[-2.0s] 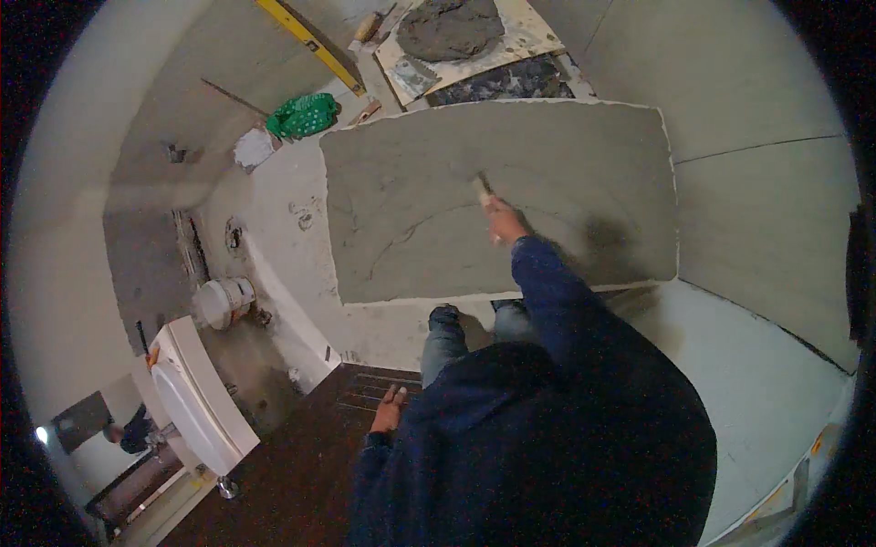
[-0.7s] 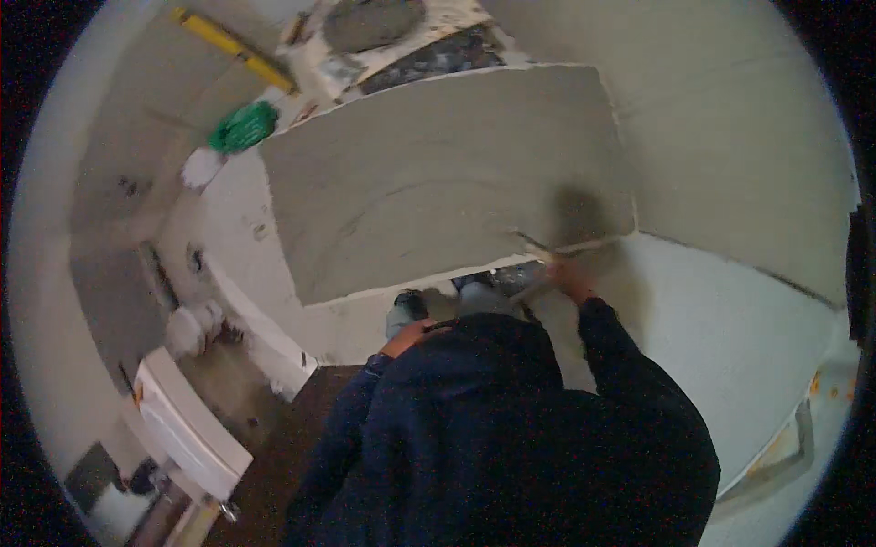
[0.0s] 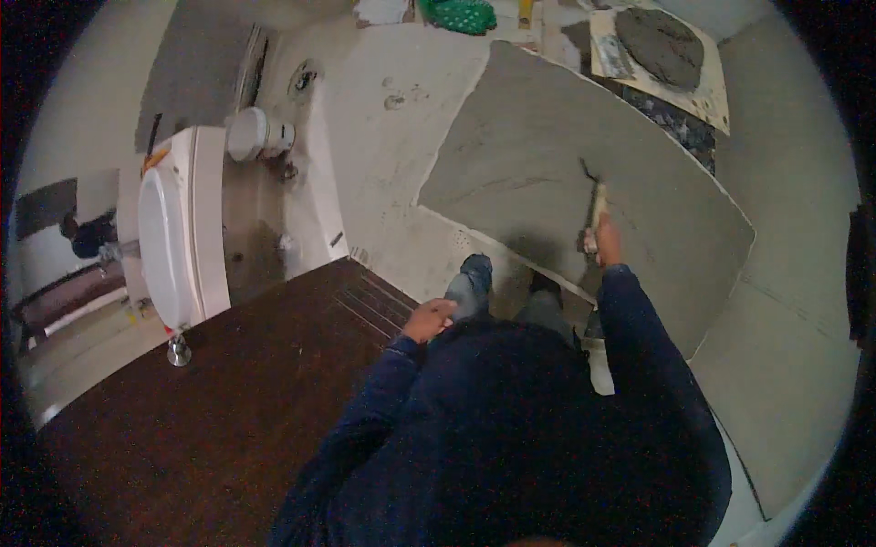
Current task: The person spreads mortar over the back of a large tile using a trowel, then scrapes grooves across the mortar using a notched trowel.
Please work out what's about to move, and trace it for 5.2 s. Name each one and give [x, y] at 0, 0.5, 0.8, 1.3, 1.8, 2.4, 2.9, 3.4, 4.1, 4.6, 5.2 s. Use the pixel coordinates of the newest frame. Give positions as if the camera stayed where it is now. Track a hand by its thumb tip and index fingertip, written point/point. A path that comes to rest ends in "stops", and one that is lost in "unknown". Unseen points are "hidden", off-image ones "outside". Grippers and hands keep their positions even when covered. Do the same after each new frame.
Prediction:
pointed trowel with wooden handle: [600, 194] [471, 206] [466, 206] [507, 140] [608, 215] [516, 98] [564, 104] [663, 252] [524, 191] [481, 174] [493, 158]
left hand: [453, 305]/[453, 307] [387, 324]/[390, 325] [374, 319]/[378, 325] [358, 333]/[359, 334] [364, 332]/[362, 322] [358, 284]/[360, 295] [372, 268]/[374, 277] [370, 237]/[367, 240] [340, 191]/[342, 193] [294, 164]/[297, 171] [314, 114]/[320, 110]
right hand: [605, 214]/[593, 221] [492, 212]/[501, 227] [492, 210]/[496, 202] [527, 158]/[535, 151] [592, 229]/[599, 229] [537, 107]/[535, 98] [562, 122]/[565, 125] [645, 260]/[646, 264] [508, 189]/[502, 186] [467, 186]/[456, 190] [483, 156]/[467, 157]

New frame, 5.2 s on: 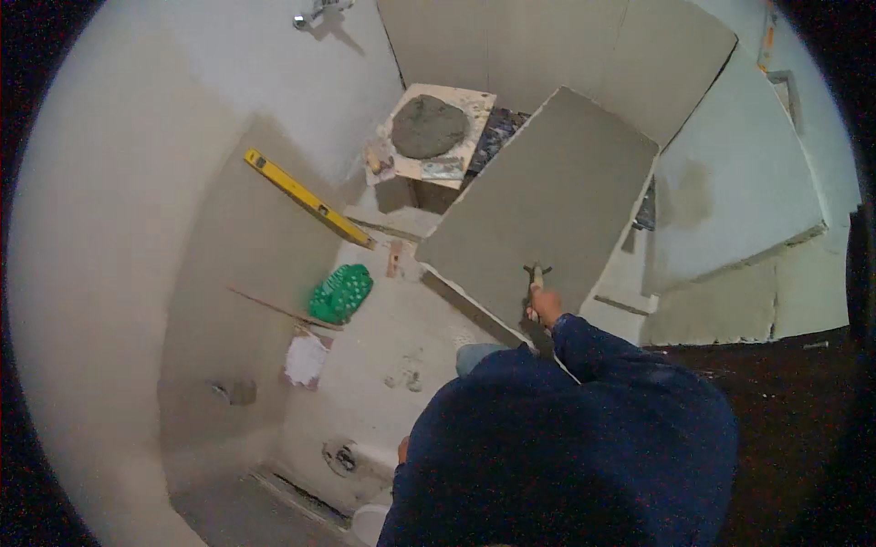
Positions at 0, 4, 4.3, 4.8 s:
pointed trowel with wooden handle: [537, 276] [585, 189] [566, 234] [533, 257]
left hand: [423, 438]/[417, 432] [170, 61]/[157, 50] [324, 130]/[317, 126] [395, 166]/[383, 163]
right hand: [534, 283]/[530, 299] [561, 204]/[582, 198] [555, 256]/[560, 254] [518, 281]/[519, 289]

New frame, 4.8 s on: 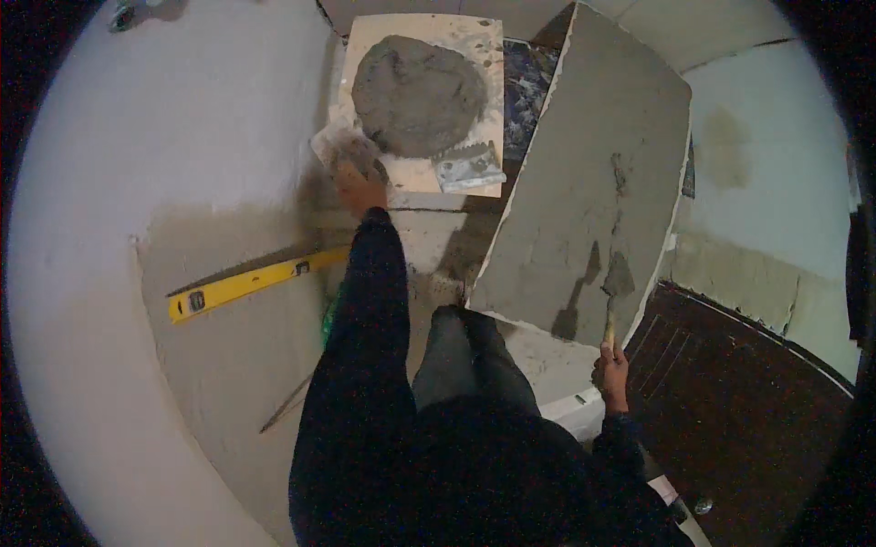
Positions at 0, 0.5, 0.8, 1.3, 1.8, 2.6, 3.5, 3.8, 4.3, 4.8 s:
pointed trowel with wooden handle: [612, 304] [592, 283] [575, 346] [615, 338] [628, 267] [623, 313] [744, 374] [707, 322] [662, 253] [662, 161]
notched trowel with white grip: [468, 168] [468, 168] [468, 168] [468, 168] [468, 168] [478, 160] [546, 383] [571, 388] [599, 387] [627, 411]
flat rectangular plastering trowel: [348, 156] [403, 225] [533, 253] [552, 269] [409, 203] [349, 176] stops
left hand: [367, 171]/[343, 169] [384, 218]/[395, 211] [515, 294]/[506, 258] [546, 315]/[539, 283] [424, 226]/[393, 216] [464, 181]/[469, 171] [510, 360]/[501, 359] [535, 369]/[526, 367] [566, 380]/[561, 380] [607, 417]/[598, 416]
right hand: [605, 343]/[601, 342] [602, 340]/[594, 332] [602, 374]/[602, 353] [634, 362]/[637, 344] [630, 302]/[618, 310] [619, 355]/[611, 352] [727, 398]/[740, 378] [700, 343]/[710, 325] [674, 272]/[672, 262] [669, 176]/[666, 170]

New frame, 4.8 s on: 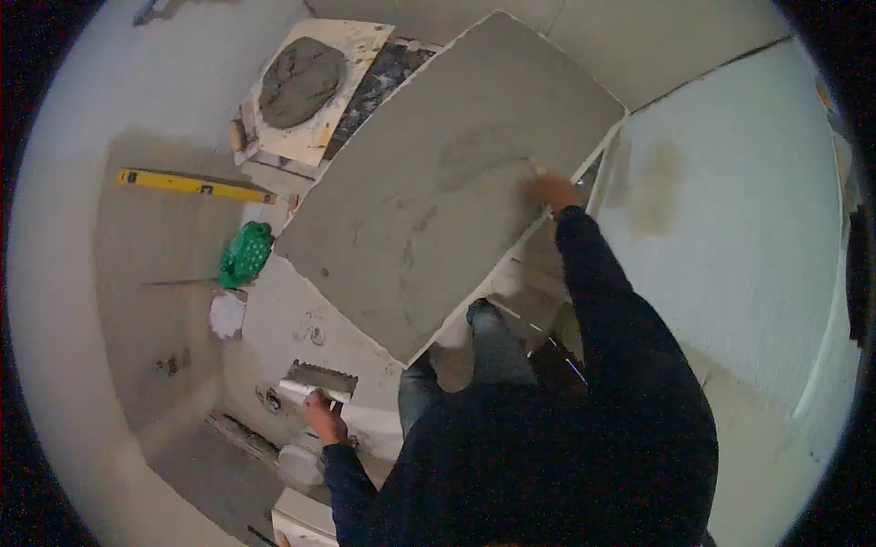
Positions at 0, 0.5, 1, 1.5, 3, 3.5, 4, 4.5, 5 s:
pointed trowel with wooden handle: [537, 170] [477, 248] [498, 257] [499, 176] [536, 174] [486, 167] [572, 106] [573, 136] [536, 161]
notched trowel with white grip: [319, 384] [341, 382] [340, 365] [339, 355] [374, 314] [408, 196] [423, 151] [446, 150] [424, 162]
left hand: [320, 389]/[318, 386] [342, 395]/[341, 395] [340, 377]/[341, 375] [338, 368]/[337, 367] [400, 330]/[384, 324] [412, 194]/[419, 184] [418, 161]/[422, 149] [453, 163]/[449, 151] [444, 172]/[425, 172]
right hand: [542, 188]/[544, 183] [502, 251]/[502, 252] [503, 268]/[500, 259] [512, 189]/[515, 189] [545, 209]/[547, 204] [534, 189]/[519, 163] [599, 130]/[584, 125] [598, 131]/[595, 151] [579, 184]/[561, 167]

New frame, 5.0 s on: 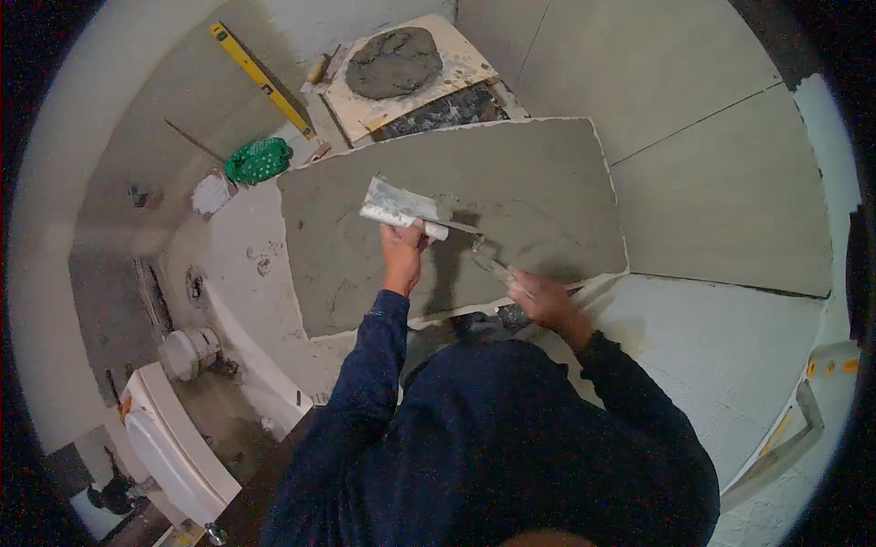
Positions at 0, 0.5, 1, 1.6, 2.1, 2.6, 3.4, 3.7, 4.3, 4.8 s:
pointed trowel with wooden handle: [489, 260] [489, 224] [472, 250] [527, 216] [471, 170] [536, 247] [393, 85] [343, 85] stops
notched trowel with white grip: [402, 208] [383, 229] [397, 233] [350, 337] [346, 360] [338, 352] [328, 341] [315, 325] [480, 233] [557, 218]
left hand: [418, 222]/[406, 212] [395, 239]/[382, 228] [406, 248]/[395, 239] [359, 345]/[348, 339] [352, 369]/[344, 368] [362, 350]/[351, 346] [337, 351]/[330, 350] [325, 336]/[320, 336] [400, 296]/[404, 294] [345, 372]/[345, 369]
right hand: [518, 297]/[513, 276] [509, 258]/[510, 242] [492, 265]/[493, 252] [532, 217]/[525, 223] [491, 174]/[499, 179] [552, 254]/[551, 253] [387, 85]/[380, 101] [328, 222]/[331, 223] [483, 255]/[490, 251] [553, 233]/[562, 229]

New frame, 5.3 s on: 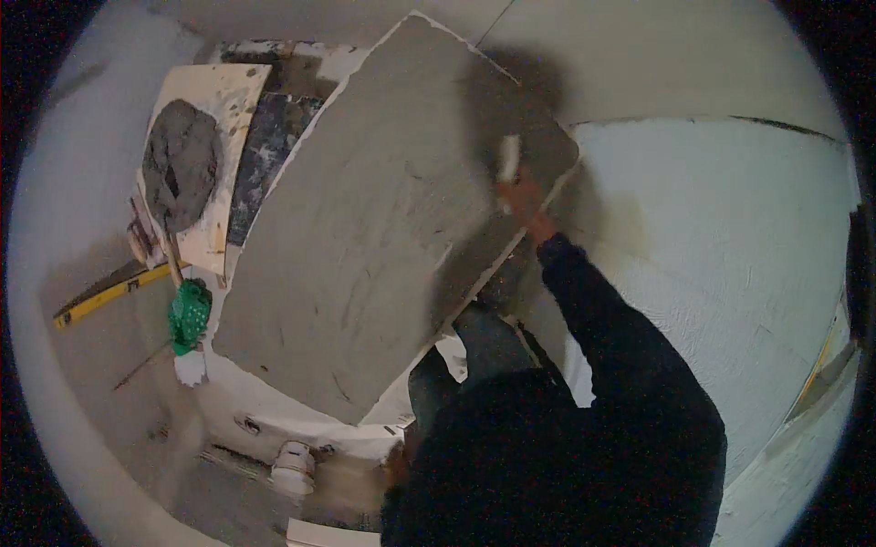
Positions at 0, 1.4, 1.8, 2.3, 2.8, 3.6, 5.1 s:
notched trowel with white grip: [513, 161] [497, 86] [403, 57] [425, 20] [409, 75] [398, 77] [403, 195]
left hand: [408, 448]/[404, 437] [405, 448]/[401, 444] [416, 441]/[411, 438] [429, 432]/[424, 430] [427, 432]/[421, 430] [443, 450]/[437, 448] [475, 458]/[468, 457]
right hand: [509, 188]/[514, 176] [492, 91]/[502, 95] [409, 74]/[414, 65] [441, 33]/[442, 24] [427, 89]/[424, 81] [404, 97]/[409, 89] [424, 188]/[417, 181]

